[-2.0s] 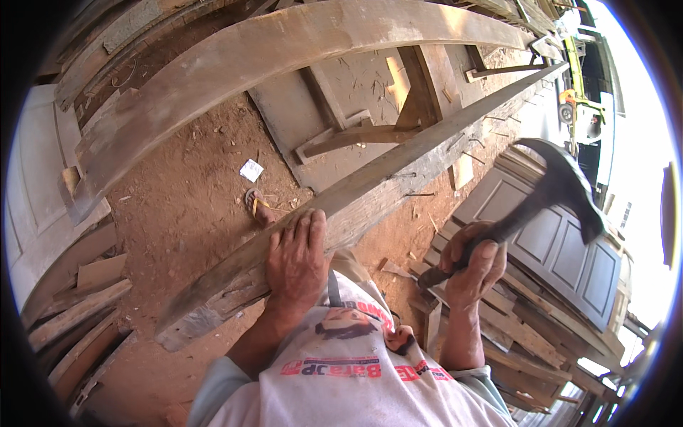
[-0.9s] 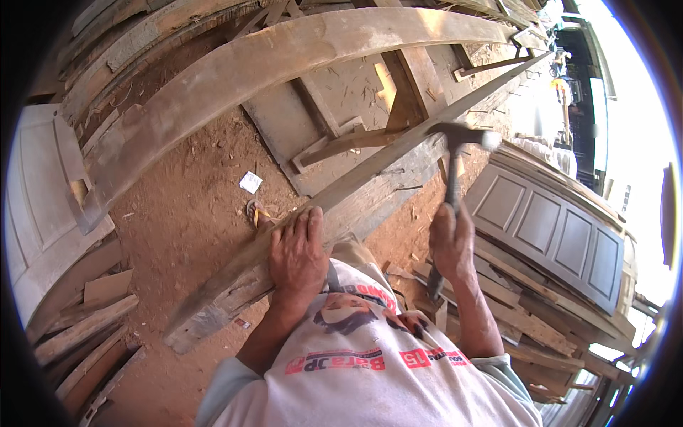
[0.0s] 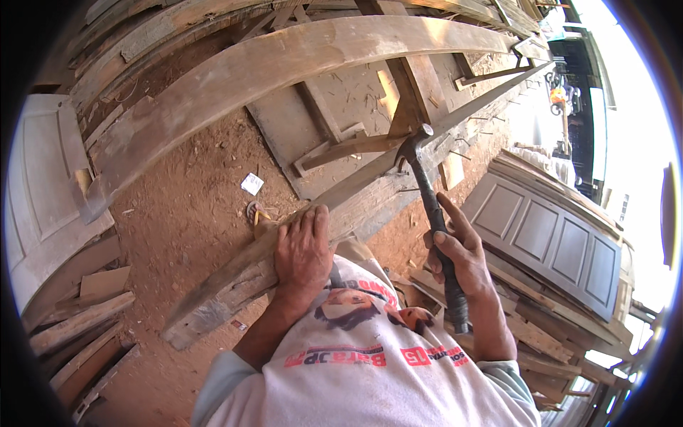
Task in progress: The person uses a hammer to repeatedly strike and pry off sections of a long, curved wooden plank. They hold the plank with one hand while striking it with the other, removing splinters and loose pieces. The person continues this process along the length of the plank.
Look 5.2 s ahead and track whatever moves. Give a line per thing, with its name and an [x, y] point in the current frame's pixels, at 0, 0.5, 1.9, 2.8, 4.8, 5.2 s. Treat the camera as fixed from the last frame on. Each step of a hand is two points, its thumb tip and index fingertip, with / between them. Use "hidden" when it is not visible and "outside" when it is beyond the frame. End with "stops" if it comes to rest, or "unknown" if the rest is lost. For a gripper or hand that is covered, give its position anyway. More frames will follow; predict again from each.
black claw hammer: [433, 211] [529, 221] [471, 170] [470, 127] [392, 209] [376, 205]
long weathered plank with nails: [374, 190] [391, 179] [401, 160] [401, 167] [380, 191] [374, 189]
left hand: [331, 242]/[322, 206] [324, 241]/[315, 204] [318, 240]/[304, 207] [322, 240]/[307, 206] [313, 249]/[291, 215] [313, 246]/[289, 213]
right hand: [438, 231]/[443, 196] [584, 218]/[572, 205] [520, 165]/[509, 163] [513, 86]/[502, 97] [443, 198]/[434, 205] [420, 194]/[412, 203]

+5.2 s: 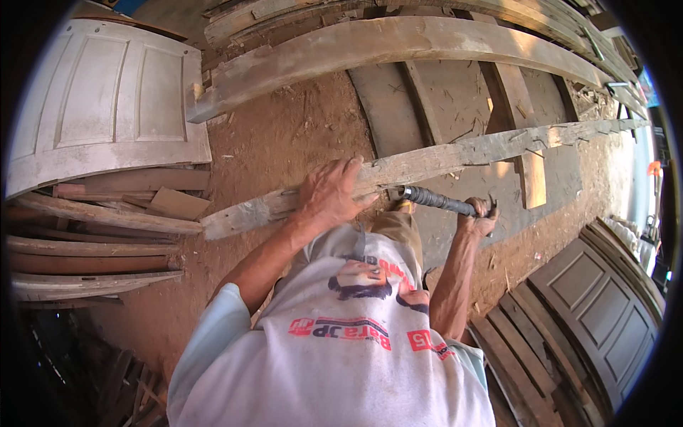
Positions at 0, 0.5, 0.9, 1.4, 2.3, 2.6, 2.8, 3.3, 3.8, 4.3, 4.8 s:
black claw hammer: [454, 205] [494, 223] [491, 221] [461, 210] [495, 210] [491, 215] [488, 226] [472, 236] [458, 231] [421, 248] [511, 241]
long weathered plank with nails: [443, 159] [450, 159] [450, 155] [445, 158] [452, 154] [445, 156] [446, 156] [452, 155] [438, 159] [438, 161] [422, 164]
left hand: [372, 197]/[359, 157] [374, 195]/[360, 157] [371, 197]/[357, 159] [373, 197]/[361, 160] [374, 196]/[359, 160] [375, 196]/[359, 161] [377, 195]/[361, 161] [375, 195]/[360, 158] [317, 214]/[299, 159] [316, 216]/[300, 174] [297, 223]/[279, 178]
right hand: [499, 206]/[488, 211] [569, 239]/[550, 227] [561, 240]/[543, 229] [522, 224]/[508, 221] [571, 230]/[547, 212] [570, 240]/[544, 222] [573, 264]/[540, 236] [560, 292]/[512, 246] [550, 298]/[503, 245] [469, 355]/[449, 279] [613, 294]/[594, 291]

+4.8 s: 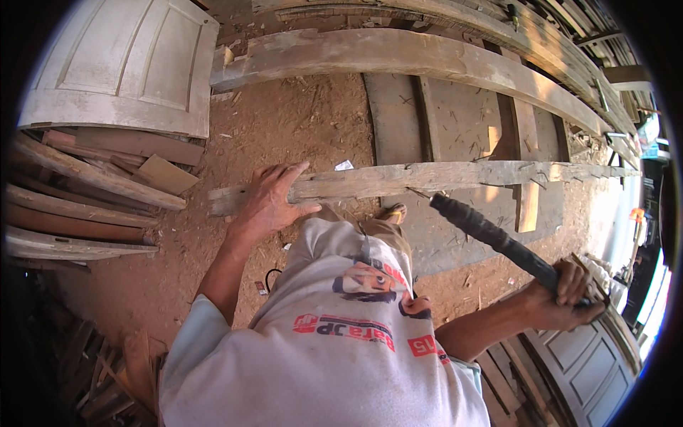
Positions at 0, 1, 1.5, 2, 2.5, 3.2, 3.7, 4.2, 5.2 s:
black claw hammer: [518, 253] [428, 207] [418, 217] [405, 218] [390, 216] [375, 230] [472, 259] [424, 210] [417, 210]
long weathered plank with nails: [446, 175] [445, 176] [436, 174] [418, 175] [419, 173] [349, 186] [432, 178] [437, 180] [412, 178]
left hand: [314, 211]/[303, 162] [314, 210]/[315, 171] [314, 208]/[319, 170] [319, 209]/[323, 175] [321, 208]/[317, 165] [322, 204]/[312, 163] [314, 205]/[308, 162] [311, 203]/[305, 161] [225, 149]/[220, 134]
right hand: [598, 302]/[585, 297] [503, 208]/[479, 208] [504, 224]/[464, 226] [503, 229]/[464, 233] [483, 218]/[439, 220] [310, 167]/[327, 183] [545, 277]/[524, 276] [482, 214]/[472, 219] [475, 212]/[464, 217]

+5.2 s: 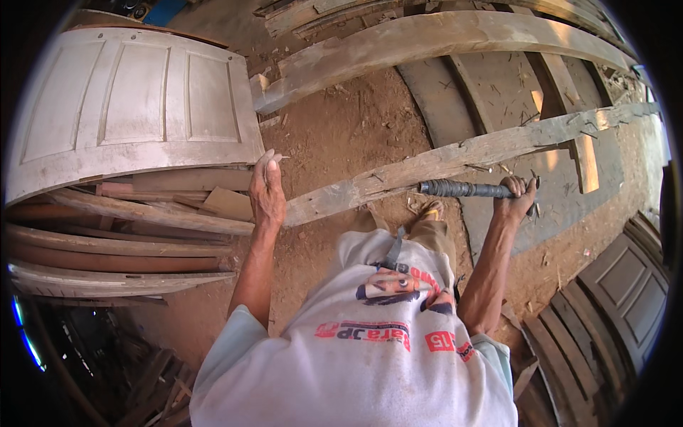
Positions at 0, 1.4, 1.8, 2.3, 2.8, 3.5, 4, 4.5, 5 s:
black claw hammer: [482, 190] [498, 183] [488, 222] [481, 211] [434, 271] [577, 302] [626, 293] [653, 182] [618, 108]
long weathered plank with nails: [464, 154] [464, 154] [464, 154] [464, 154] [464, 154] [464, 154] [589, 138] [580, 122] [572, 125]
left hand: [284, 165]/[276, 153] [303, 174]/[304, 173] [304, 174]/[306, 173] [304, 174]/[306, 171] [302, 176]/[306, 172] [389, 165]/[383, 143] [570, 183]/[577, 161] [570, 160]/[567, 128] [563, 128]/[560, 116]
right hand: [537, 180]/[528, 187] [573, 166]/[552, 171] [567, 223]/[539, 226] [557, 193]/[530, 205] [453, 306]/[438, 288] [597, 330]/[582, 307] [641, 328]/[636, 303] unknown

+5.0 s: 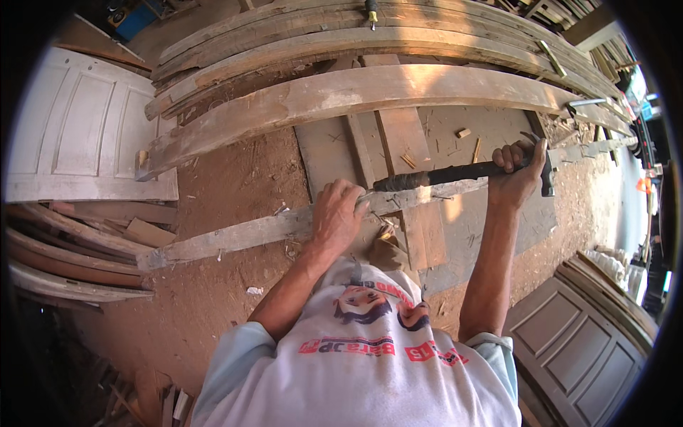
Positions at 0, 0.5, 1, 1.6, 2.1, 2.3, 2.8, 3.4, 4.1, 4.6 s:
black claw hammer: [470, 172] [447, 155] [450, 157] [449, 144] [440, 151] [450, 155] [448, 138] [459, 131] [600, 245] [617, 245]
long weathered plank with nails: [390, 200] [404, 199] [402, 199] [435, 188] [428, 188] [418, 192] [445, 181] [461, 175] [553, 161] [584, 160]
left hand: [364, 206]/[360, 193] [360, 203]/[357, 196] [357, 203]/[356, 197] [353, 209]/[348, 200] [342, 202]/[339, 198] [325, 193]/[332, 193] [325, 195]/[330, 195] [318, 189]/[323, 187] [520, 218]/[504, 196] [579, 237]/[585, 225]
right hand: [546, 144]/[524, 149] [506, 107]/[492, 121] [511, 113]/[494, 125] [500, 97]/[473, 112] [485, 107]/[465, 121] [502, 107]/[476, 122] [469, 76]/[432, 96] [463, 81]/[433, 105] [609, 242]/[594, 239] [628, 258]/[622, 246]

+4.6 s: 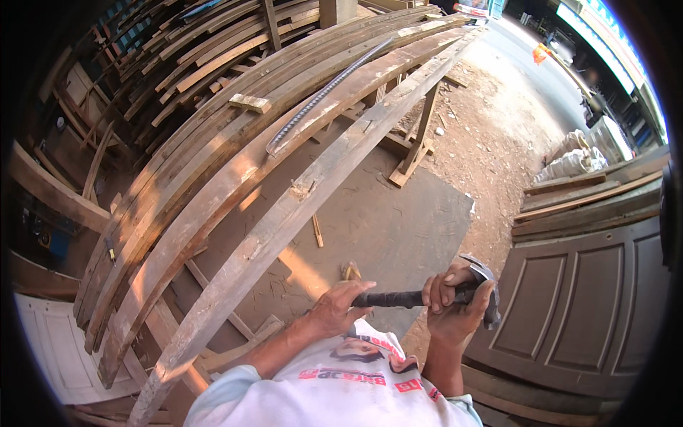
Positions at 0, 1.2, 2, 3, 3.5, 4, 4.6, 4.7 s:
black claw hammer: [427, 298] [452, 80] [446, 75] [459, 74] [438, 89] [444, 82] [434, 78] [434, 74]
long weathered plank with nails: [288, 213] [374, 131] [376, 132] stops
left hand: [371, 310]/[374, 283] [387, 130]/[362, 116] [388, 134]/[362, 118] [387, 132]/[362, 117] [386, 130]/[360, 117] [386, 131]/[362, 118] [391, 129]/[367, 116] [392, 129]/[367, 117]
right hand: [497, 281]/[450, 284] [480, 59]/[471, 63] [469, 49]/[461, 53] [490, 51]/[480, 54] [468, 68]/[460, 71] [473, 62]/[461, 65] [460, 52]/[450, 57] [459, 45]/[449, 51]

